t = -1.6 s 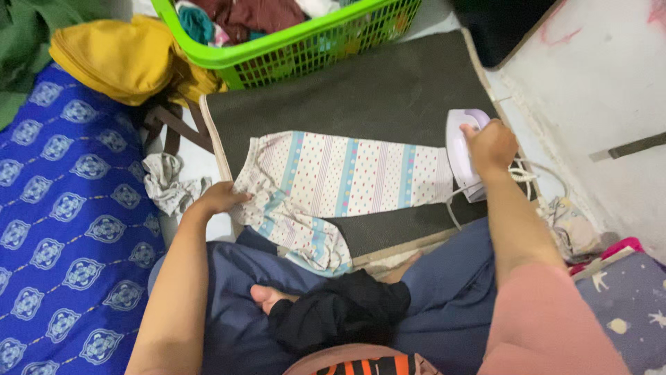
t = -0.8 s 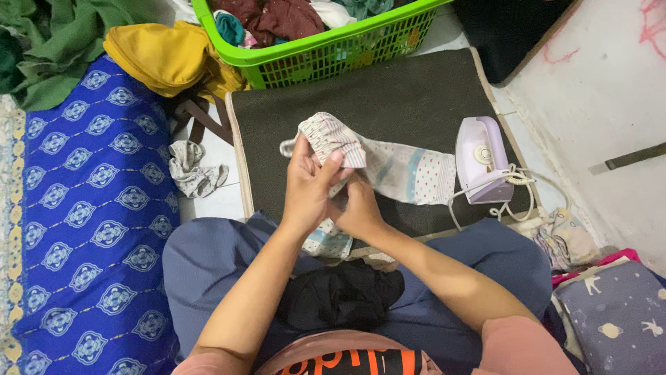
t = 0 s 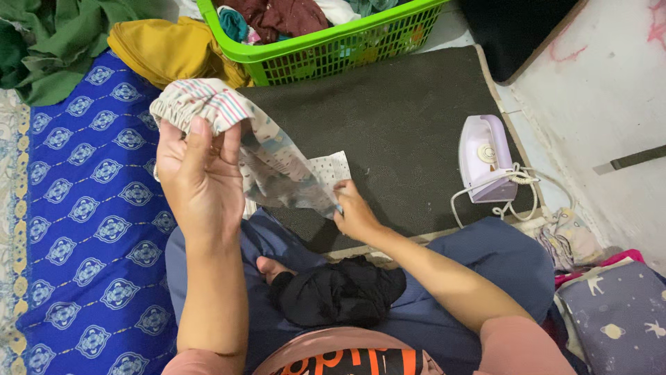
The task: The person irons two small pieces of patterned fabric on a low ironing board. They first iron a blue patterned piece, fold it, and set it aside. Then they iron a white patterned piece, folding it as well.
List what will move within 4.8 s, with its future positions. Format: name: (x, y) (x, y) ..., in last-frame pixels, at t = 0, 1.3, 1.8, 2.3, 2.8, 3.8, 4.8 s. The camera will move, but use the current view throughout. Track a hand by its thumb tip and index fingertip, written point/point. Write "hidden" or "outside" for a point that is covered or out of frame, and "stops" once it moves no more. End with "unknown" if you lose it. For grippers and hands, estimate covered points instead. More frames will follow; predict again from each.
white patterned child's pants with blue stripes: (255, 151) (341, 130) (343, 145) (343, 149) (340, 149) (336, 151) (335, 146)
lavender electric iron: (487, 158) (487, 158) (487, 158) (468, 156) (405, 176) (355, 197) (320, 179)
left hand: (198, 121)/(183, 89) (258, 166)/(250, 157) (265, 191)/(253, 180) (277, 169)/(266, 168) (277, 165)/(276, 164) (261, 150)/(258, 150) (273, 169)/(266, 162)
right hand: (338, 213)/(331, 193) (450, 157)/(449, 155) (453, 172)/(452, 173) (470, 138)/(489, 140) (394, 173)/(417, 162) (344, 194)/(361, 181) (311, 174)/(327, 168)

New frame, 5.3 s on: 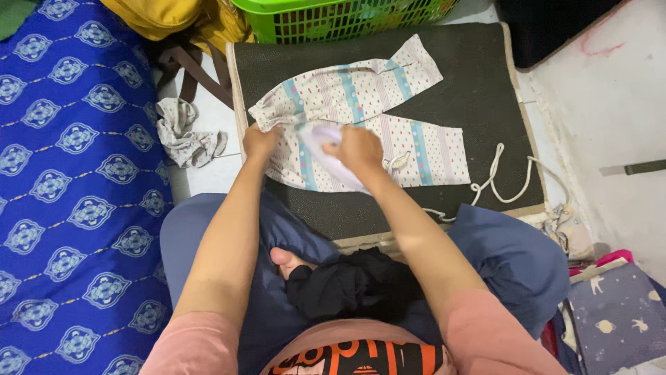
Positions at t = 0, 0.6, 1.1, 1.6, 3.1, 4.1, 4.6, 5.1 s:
lavender electric iron: (338, 155) (319, 176) (315, 174) (346, 185) (326, 185) (370, 172) (413, 158) (466, 159)
left hand: (280, 128)/(273, 124) (274, 141)/(266, 134) (265, 150)/(262, 143) (263, 169)/(258, 160) (274, 144)/(264, 140) (272, 141)/(267, 136) (275, 141)/(263, 124) (281, 153)/(294, 148)
right hand: (324, 150)/(342, 143) (307, 170)/(322, 158) (300, 166)/(317, 158) (336, 190)/(352, 173) (313, 182)/(331, 170) (356, 164)/(378, 156) (401, 146)/(425, 140) (458, 143)/(482, 144)

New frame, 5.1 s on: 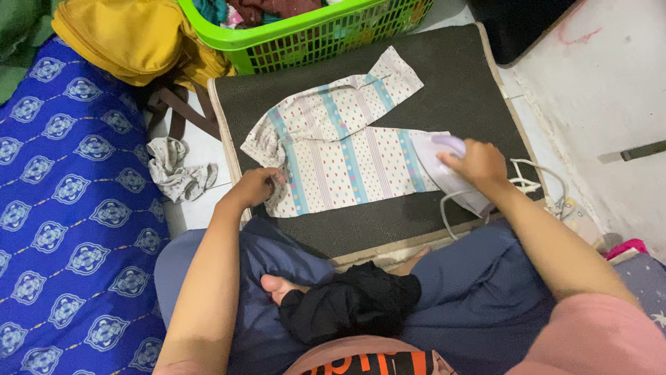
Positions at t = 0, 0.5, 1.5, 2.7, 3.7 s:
white patterned child's pants with blue stripes: (333, 142) (340, 141) (300, 184) (327, 151) (328, 159)
lavender electric iron: (455, 169) (503, 156) (511, 160) (511, 160) (497, 156)
left hand: (269, 185)/(281, 178) (275, 187)/(277, 172) (116, 175)/(114, 175) (312, 196)/(306, 177) (300, 204)/(297, 187)
right hand: (442, 155)/(468, 153) (482, 138)/(520, 122) (499, 121)/(496, 123) (458, 141)/(464, 145) (501, 130)/(522, 134)

